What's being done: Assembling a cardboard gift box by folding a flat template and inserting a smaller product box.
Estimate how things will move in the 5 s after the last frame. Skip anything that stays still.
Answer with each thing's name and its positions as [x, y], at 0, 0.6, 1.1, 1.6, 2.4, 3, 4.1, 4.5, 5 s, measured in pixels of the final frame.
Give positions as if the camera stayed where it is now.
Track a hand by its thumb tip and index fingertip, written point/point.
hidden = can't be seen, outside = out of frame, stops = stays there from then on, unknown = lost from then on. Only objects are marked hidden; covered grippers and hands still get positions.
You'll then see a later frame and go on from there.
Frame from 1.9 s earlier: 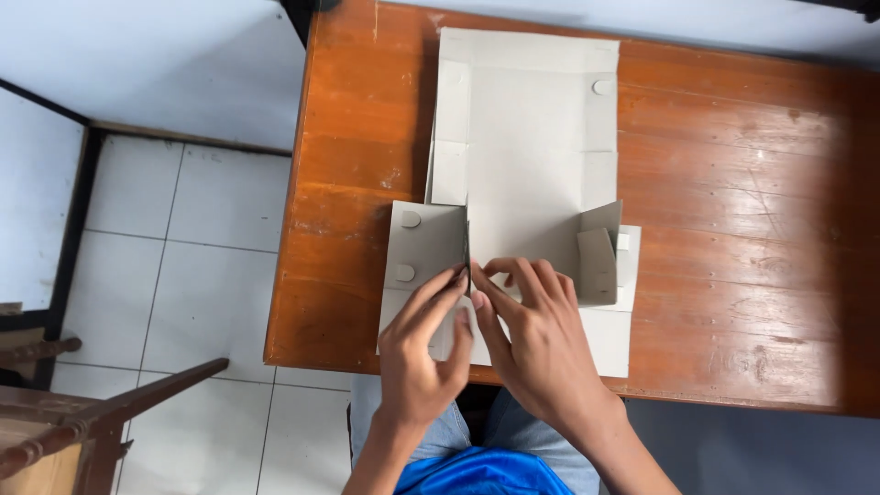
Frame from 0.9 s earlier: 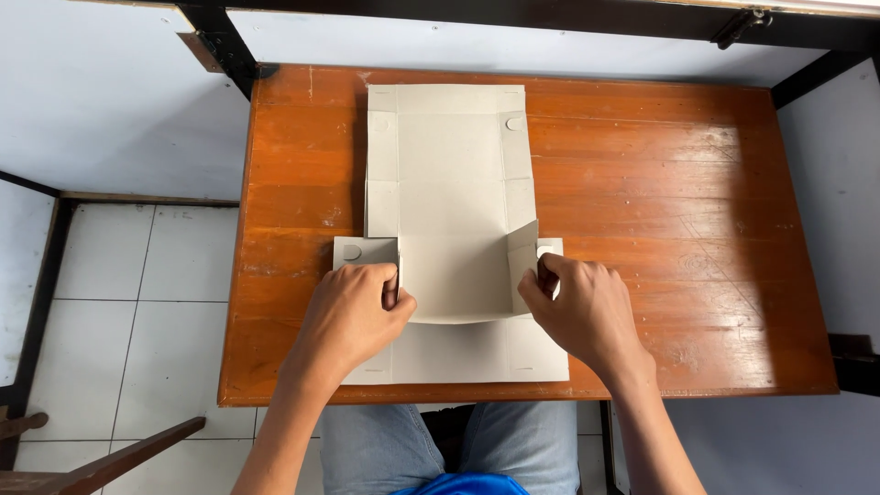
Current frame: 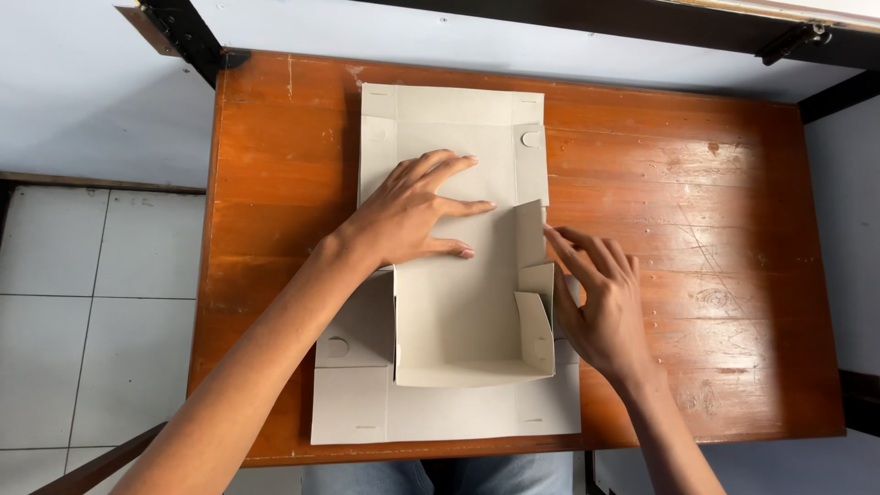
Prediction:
left hand: [472, 257]/[487, 210] [474, 256]/[493, 214] [493, 229]/[513, 211] [494, 231]/[507, 221] [494, 232]/[513, 215] [341, 262]/[347, 239] [366, 272]/[379, 226] [383, 276]/[409, 267] [375, 281]/[402, 266]
right hand: [560, 273]/[543, 231] [561, 264]/[508, 236] [557, 274]/[512, 249] [560, 280]/[541, 281] [558, 262]/[516, 246] [447, 221]/[443, 212] [412, 247]/[422, 224] [417, 242]/[428, 224] [410, 237]/[413, 199]

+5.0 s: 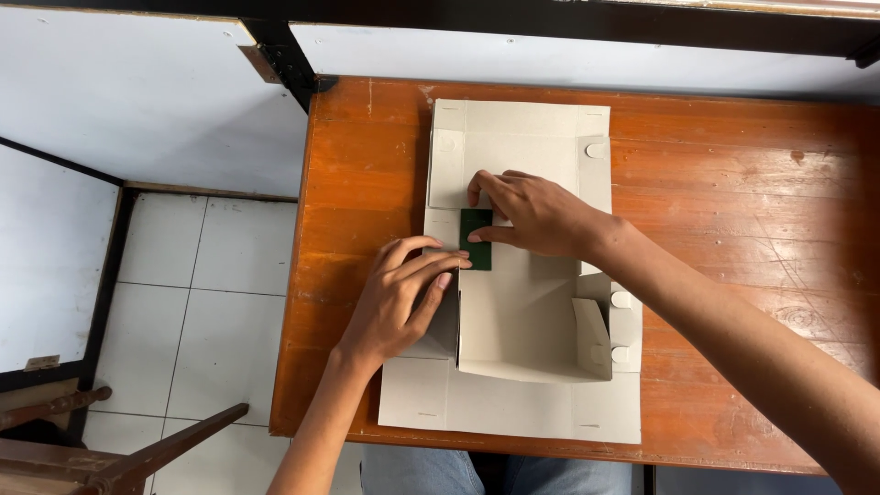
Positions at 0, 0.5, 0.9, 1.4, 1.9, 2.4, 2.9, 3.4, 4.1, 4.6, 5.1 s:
foldable cardboard gift box, beige inside and green outside: [525, 257] [524, 249] [525, 249] [525, 250] [526, 246] [531, 252] [526, 259] [524, 259] [508, 258] [499, 260] [500, 259]
left hand: [446, 274]/[469, 263] [453, 286]/[463, 267] [462, 307]/[461, 266] [472, 305]/[460, 247] [467, 298]/[450, 227] [470, 305]/[439, 265] [455, 295]/[449, 290] [435, 280]/[443, 289] [446, 282]/[445, 300] [441, 279]/[431, 307] [441, 279]/[427, 307]
right hand: [476, 238]/[479, 204] [457, 224]/[484, 210] [465, 221]/[481, 212] [473, 215]/[479, 209] [485, 237]/[485, 227] [480, 303]/[484, 299] [463, 308]/[470, 296] [472, 303]/[478, 284] [470, 295]/[471, 294] [465, 313]/[466, 296] [435, 355]/[453, 280]

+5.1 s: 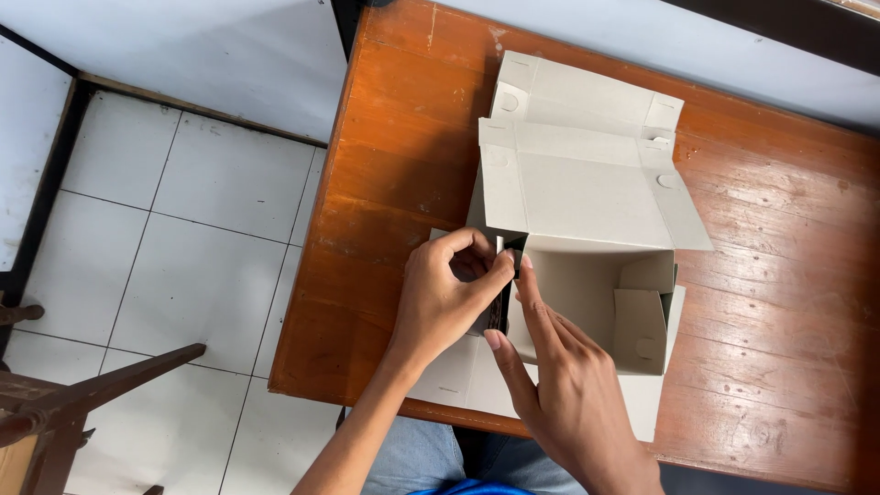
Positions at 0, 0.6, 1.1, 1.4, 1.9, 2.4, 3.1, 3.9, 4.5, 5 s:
foldable cardboard gift box, beige inside and green outside: [587, 245] [594, 244] [600, 245] [608, 245] [608, 251] [607, 256] [614, 287] [592, 269] [613, 268] [597, 267]
left hand: [510, 255]/[490, 283] [514, 251]/[494, 283] [529, 261]/[500, 277] [531, 257]/[511, 290] [537, 291]/[509, 292] [525, 288]/[520, 296] [535, 301]/[529, 273] [518, 276]/[514, 287] [699, 326]/[670, 303] [673, 298]/[650, 310]
right hand: [491, 338]/[524, 258] [496, 361]/[518, 269] [502, 380]/[518, 281] [544, 331]/[554, 260] [554, 336]/[550, 267] [603, 268]/[607, 238] [565, 265]/[579, 256] [685, 264]/[687, 243] [694, 321]/[681, 316] [687, 321]/[662, 315]

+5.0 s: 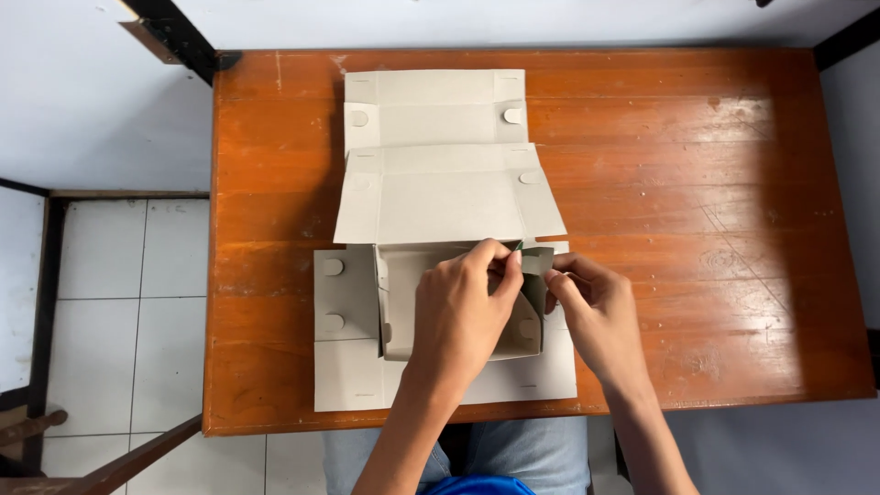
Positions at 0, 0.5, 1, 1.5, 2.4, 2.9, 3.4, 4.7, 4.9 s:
left hand: [517, 256]/[508, 273] [519, 260]/[513, 268] [520, 257]/[511, 271] [520, 257]/[510, 275] [521, 253]/[518, 277] [525, 268]/[529, 272] [522, 266]/[514, 283] [518, 279]/[519, 246] [505, 298]/[531, 247]
right hand: [552, 274]/[533, 274] [538, 266]/[529, 280] [529, 267]/[526, 283] [525, 271]/[527, 284] [522, 266]/[527, 282] [525, 263]/[538, 288] [546, 268]/[536, 280] [536, 297]/[528, 250] [530, 303]/[525, 248]

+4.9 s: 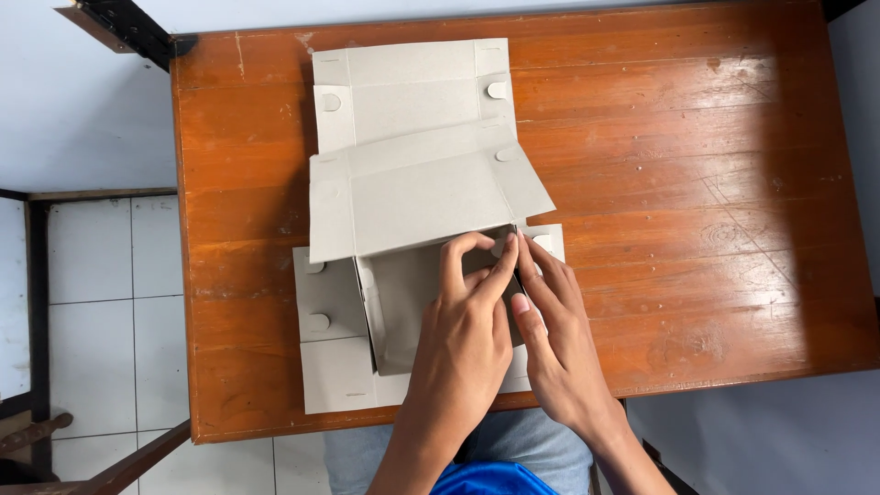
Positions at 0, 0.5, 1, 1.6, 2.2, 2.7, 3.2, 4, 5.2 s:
foldable cardboard gift box, beige inside and green outside: [433, 243] [438, 239] [435, 241] [443, 236] [442, 243] [445, 262] [443, 268] [440, 256] [436, 266]
left hand: [494, 293]/[519, 237] [492, 290]/[510, 230] [482, 291]/[496, 234] [474, 277]/[491, 249] [518, 235]/[517, 262] [535, 219]/[517, 262] [524, 212]/[515, 247] [499, 217]/[503, 258] [361, 310]/[345, 343]
right hand: [520, 298]/[514, 238] [507, 296]/[516, 256] [505, 268]/[515, 272] [516, 266]/[513, 269] [517, 283]/[535, 296] [535, 285]/[548, 321] [528, 282]/[534, 300] [521, 276]/[541, 302] [522, 281]/[545, 315]

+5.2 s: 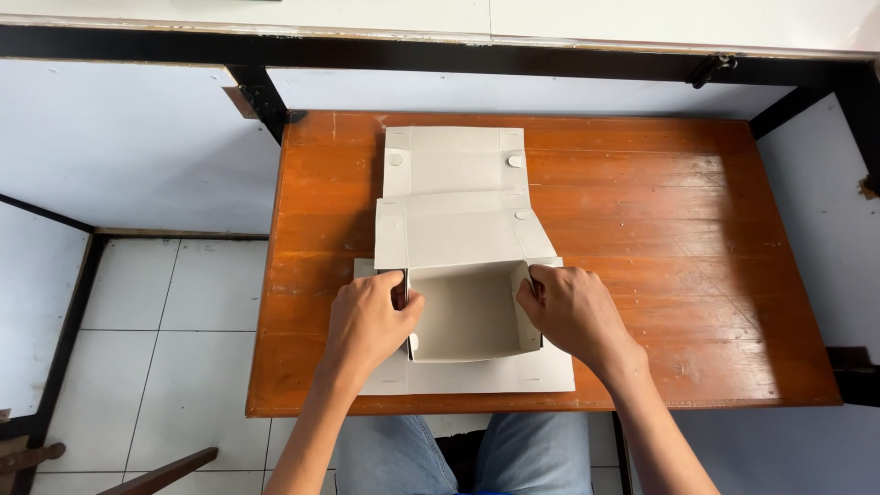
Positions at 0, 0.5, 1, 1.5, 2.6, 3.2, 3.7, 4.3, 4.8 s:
foldable cardboard gift box, beige inside and green outside: [466, 272] [470, 270] [466, 267] [463, 267] [464, 268] [464, 266] [464, 261] [467, 256] [475, 254]
left hand: [410, 295]/[396, 317] [366, 255]/[367, 272] [409, 243]/[406, 239] [412, 238]/[408, 240] [534, 181]/[539, 119] [527, 190]/[549, 150] [527, 185]/[547, 143] [368, 136]/[369, 109] [375, 214]/[394, 210]
right hand: [531, 286]/[548, 311] [569, 244]/[551, 263] [545, 223]/[543, 210] [527, 214]/[526, 202] [498, 232]/[496, 216] [520, 209]/[516, 232] [514, 243]/[520, 266] [537, 217]/[505, 222] [494, 242]/[512, 211]

